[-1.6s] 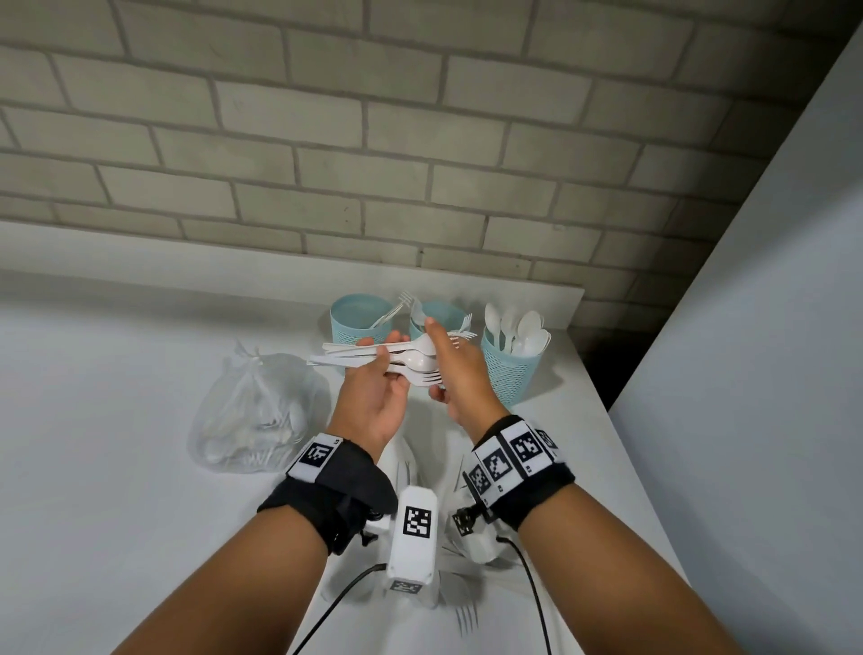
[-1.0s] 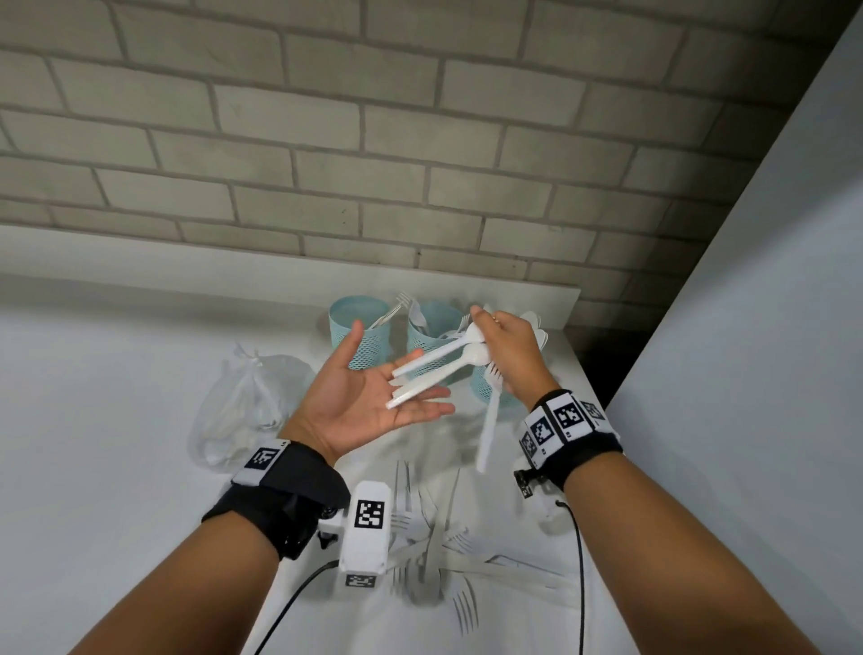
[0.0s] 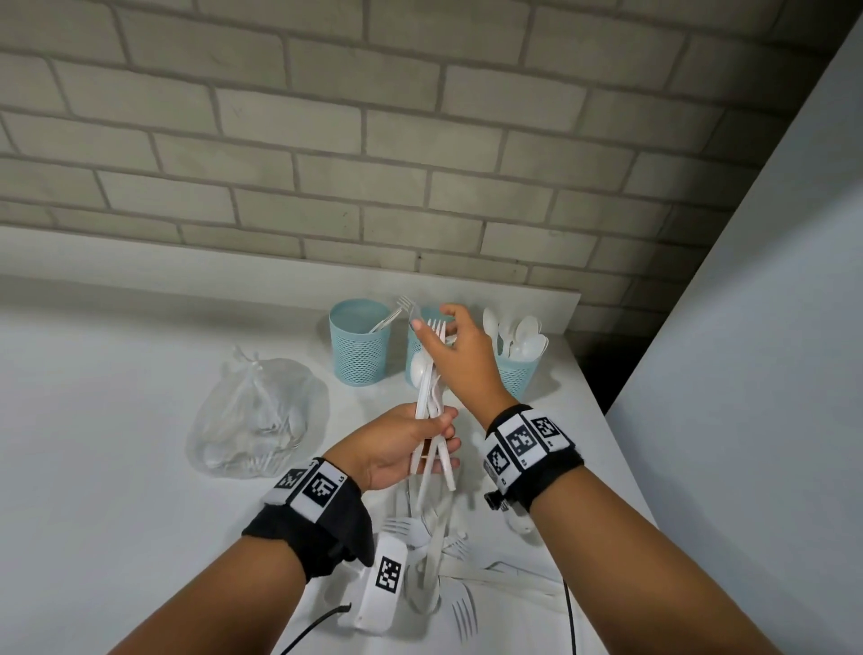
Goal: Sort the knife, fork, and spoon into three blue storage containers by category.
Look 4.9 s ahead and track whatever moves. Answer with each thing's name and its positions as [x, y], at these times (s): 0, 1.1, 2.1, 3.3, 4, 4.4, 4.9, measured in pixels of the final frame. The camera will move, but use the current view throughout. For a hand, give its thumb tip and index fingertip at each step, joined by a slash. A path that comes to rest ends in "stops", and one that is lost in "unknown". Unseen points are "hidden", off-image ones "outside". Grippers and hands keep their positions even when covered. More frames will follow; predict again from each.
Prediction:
white plastic forks: [434, 392] [419, 387] [425, 369] hidden hidden hidden hidden
white plastic knife: [423, 412] [391, 377] [384, 356] [402, 377] [357, 283] [341, 260] [340, 295]
white plastic spoon: [423, 385] [395, 357] [398, 350] [418, 345] [531, 318] [513, 343] hidden
left hand: [455, 416]/[458, 420] [409, 367]/[430, 380] [408, 353]/[418, 371] [415, 383]/[432, 369] [355, 272]/[367, 265] [341, 252]/[334, 233] [355, 301]/[343, 271]
right hand: [416, 319]/[434, 309] [425, 356]/[423, 354] [423, 336]/[425, 336] [403, 347]/[410, 321] [533, 301]/[538, 295] [529, 324]/[522, 318] [503, 373]/[495, 366]

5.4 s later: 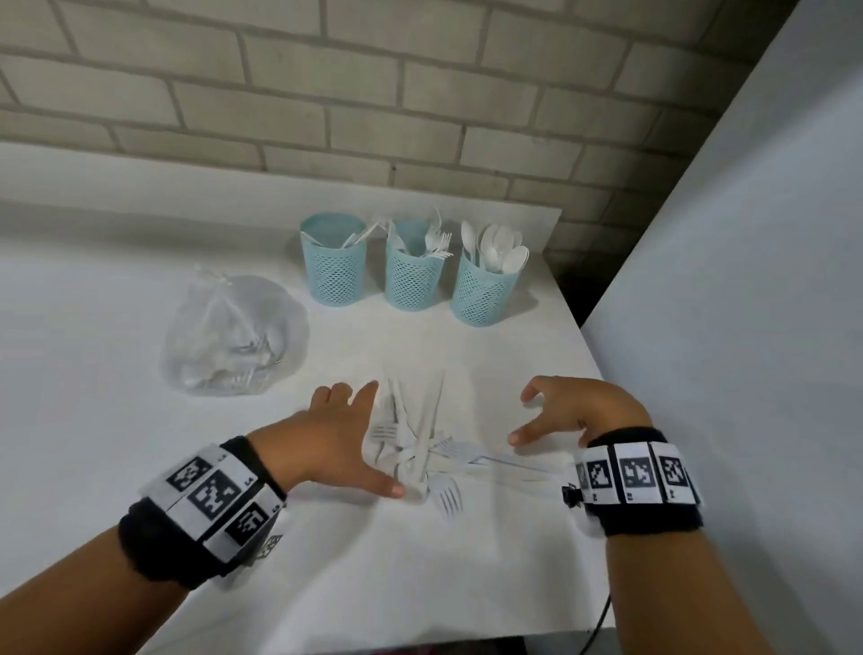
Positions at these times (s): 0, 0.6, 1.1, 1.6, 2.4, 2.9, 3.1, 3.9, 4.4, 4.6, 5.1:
pair of white plastic forks: hidden hidden [417, 393] [412, 325] [401, 297] [440, 296] [437, 290] [455, 237] [432, 216] [421, 235] hidden
white plastic spoon: hidden hidden [384, 382] [398, 342] [388, 350] [394, 373] [397, 374] [379, 351] [367, 317] [362, 314] [361, 304]
bunch of white plastic knives: [427, 425] [413, 409] [453, 403] [435, 381] [415, 363] [415, 372] [416, 370] [396, 357] [370, 300] [366, 300] [344, 281]
left hand: [406, 489]/[375, 376] [390, 456]/[382, 426] [398, 383]/[407, 389] [404, 323]/[426, 339] [412, 320]/[422, 312] [423, 325]/[435, 320] [429, 324]/[437, 323] [412, 309]/[423, 308] [352, 263]/[347, 242] [348, 263]/[338, 238] [330, 250]/[326, 229]
right hand: [510, 443]/[522, 400] [453, 453]/[461, 446] [442, 400]/[435, 409] [411, 363]/[397, 377] [404, 337]/[410, 386] [468, 250]/[441, 293] [440, 270]/[431, 286] [464, 195]/[462, 191] [434, 191]/[436, 174] [435, 206]/[418, 202] [369, 265]/[391, 276]

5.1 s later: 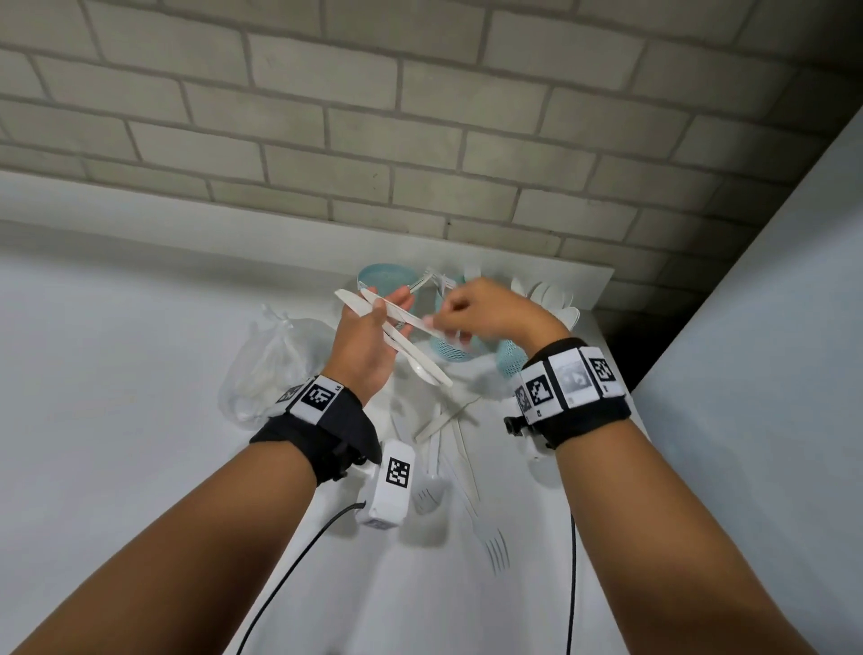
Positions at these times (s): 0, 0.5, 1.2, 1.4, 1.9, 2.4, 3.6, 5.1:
white plastic spoon: [409, 354] [412, 339] [580, 276] [544, 313] hidden hidden hidden hidden
bunch of white plastic knives: [395, 331] [411, 321] [422, 323] [423, 329] [433, 335] [446, 359] [406, 287] [406, 287]
pair of white plastic knives: hidden hidden [451, 412] [451, 412] [451, 412] [451, 412] [451, 412] [454, 453]
left hand: [385, 302]/[383, 281] [381, 303]/[388, 285] [401, 307]/[399, 286] [405, 312]/[405, 289] [426, 317]/[429, 290] [435, 337]/[450, 338] [441, 453]/[395, 408] [415, 437]/[403, 445]
right hand: [421, 319]/[440, 330] [442, 353]/[441, 353] [618, 260]/[628, 238] [568, 307]/[558, 284] [442, 341]/[454, 362] [431, 350]/[421, 367] [443, 345]/[429, 343] [491, 444]/[482, 439]

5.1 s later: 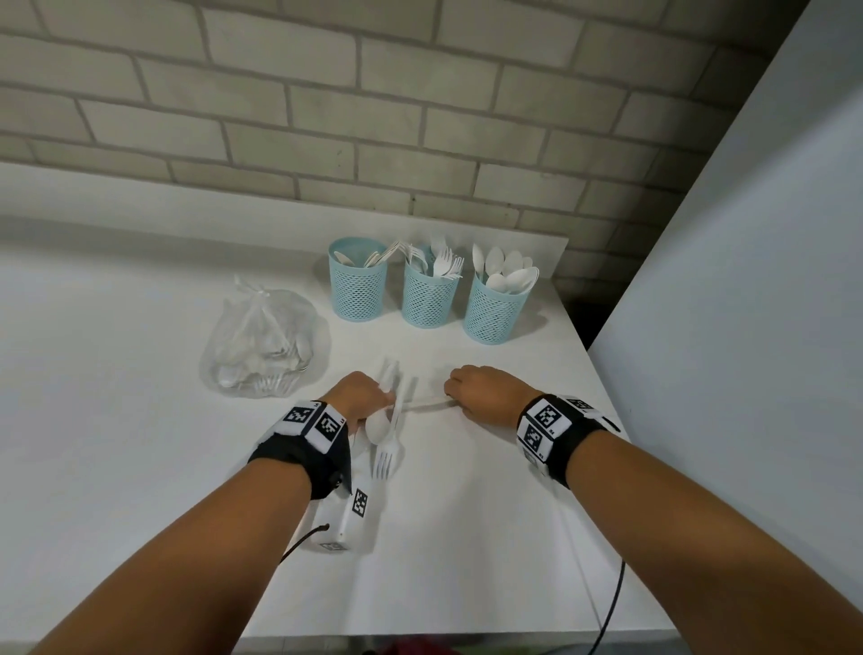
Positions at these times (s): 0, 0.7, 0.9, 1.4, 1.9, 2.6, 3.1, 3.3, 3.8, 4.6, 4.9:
pair of white plastic knives: [429, 404] [405, 423] [402, 395] [406, 351] [441, 325] [468, 334] [418, 354] [409, 340] [394, 217] [354, 249] [354, 249]
white plastic spoon: [380, 413] [381, 420] [380, 400] [380, 362] [373, 362] [368, 367] [385, 372] [380, 362] [362, 331] [372, 332] [383, 344]
pair of white plastic forks: [391, 435] [369, 448] [371, 427] [388, 392] [375, 389] [364, 390] [377, 389] [375, 376] [370, 351] [382, 355] [394, 354]
left hand: [392, 394]/[381, 400] [388, 404]/[392, 410] [386, 375]/[399, 382] [389, 346]/[405, 339] [389, 345]/[396, 343] [389, 348]/[392, 348] [409, 349]/[415, 354] [403, 335]/[410, 341] [364, 302]/[381, 303] [383, 300]/[393, 302] [397, 314]/[411, 320]
right hand: [462, 396]/[454, 394] [403, 422]/[395, 421] [396, 394]/[395, 389] [401, 348]/[403, 349] [442, 328]/[428, 315] [469, 286]/[475, 279] [409, 313]/[410, 318] [405, 296]/[410, 302] [402, 183]/[407, 185] [368, 262]/[375, 250] [401, 281]/[403, 266]

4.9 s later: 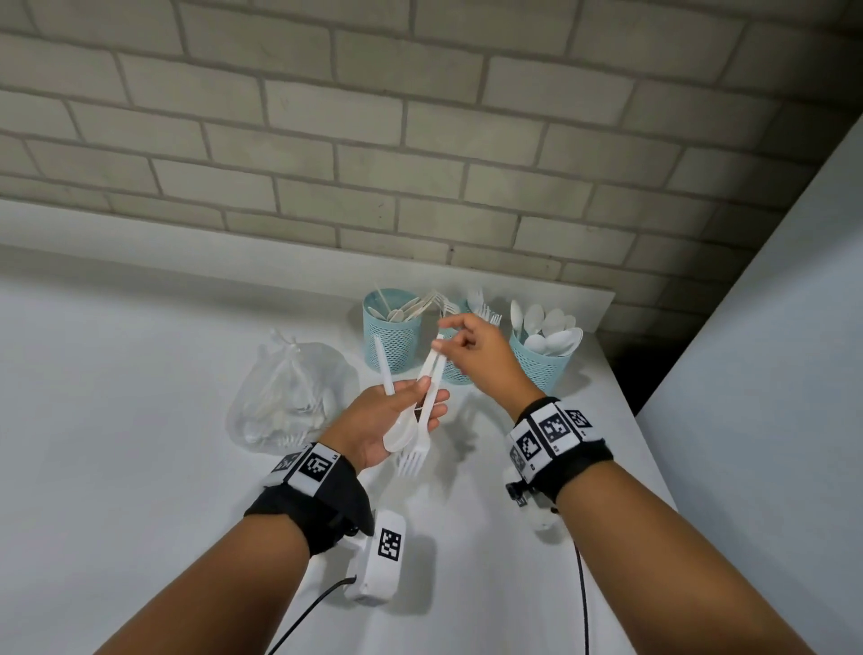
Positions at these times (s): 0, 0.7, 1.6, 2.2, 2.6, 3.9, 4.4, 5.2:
white plastic spoon: [411, 408] [420, 404] [463, 350] [569, 318] [537, 329] hidden hidden hidden
pair of white plastic forks: [422, 421] [432, 418] [424, 392] [422, 386] [416, 386] [437, 352] [426, 365] [470, 323]
left hand: [428, 378]/[442, 384] [436, 372]/[455, 380] [455, 382]/[462, 392] [429, 374]/[437, 363] [416, 351]/[425, 370] [400, 345]/[407, 345] [390, 365]/[404, 362] [412, 361]/[422, 377]
right hand: [434, 341]/[437, 325] [443, 334]/[441, 332] [492, 331]/[485, 337] [562, 301]/[572, 284] [551, 328]/[544, 320] [478, 330]/[469, 330] [456, 343]/[441, 331] [492, 292]/[490, 289]

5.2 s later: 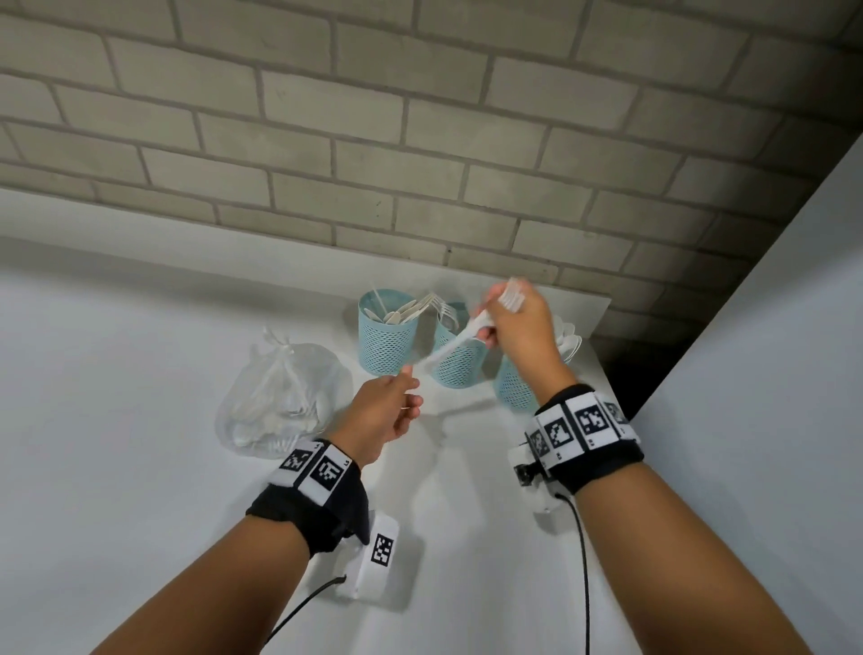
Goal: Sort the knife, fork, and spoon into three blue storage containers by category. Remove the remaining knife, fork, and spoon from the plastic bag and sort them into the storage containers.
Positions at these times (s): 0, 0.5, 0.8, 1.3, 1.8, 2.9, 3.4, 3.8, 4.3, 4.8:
clear plastic bag of cutlery: [280, 398] [280, 398] [288, 396] [292, 400] [419, 429] [445, 455] [451, 446] [456, 446] [461, 444] [462, 450]
pair of white plastic forks: [469, 328] [478, 306] [447, 305] [446, 312] hidden hidden hidden hidden hidden hidden
left hand: [409, 365]/[419, 382] [317, 356]/[259, 325] [310, 375]/[256, 367] [297, 356]/[287, 380] [414, 384]/[413, 392] [432, 418]/[439, 396] [439, 393]/[427, 397] [448, 394]/[437, 398] [451, 374]/[459, 364] [413, 306]/[437, 329]
right hand: [492, 298]/[490, 295] [480, 279]/[477, 277] [454, 298]/[455, 288] [452, 311]/[441, 299] [420, 371]/[415, 367] [489, 415]/[481, 402] [489, 411]/[489, 405] [492, 401]/[492, 392] [486, 370]/[488, 362] [520, 354]/[514, 349]

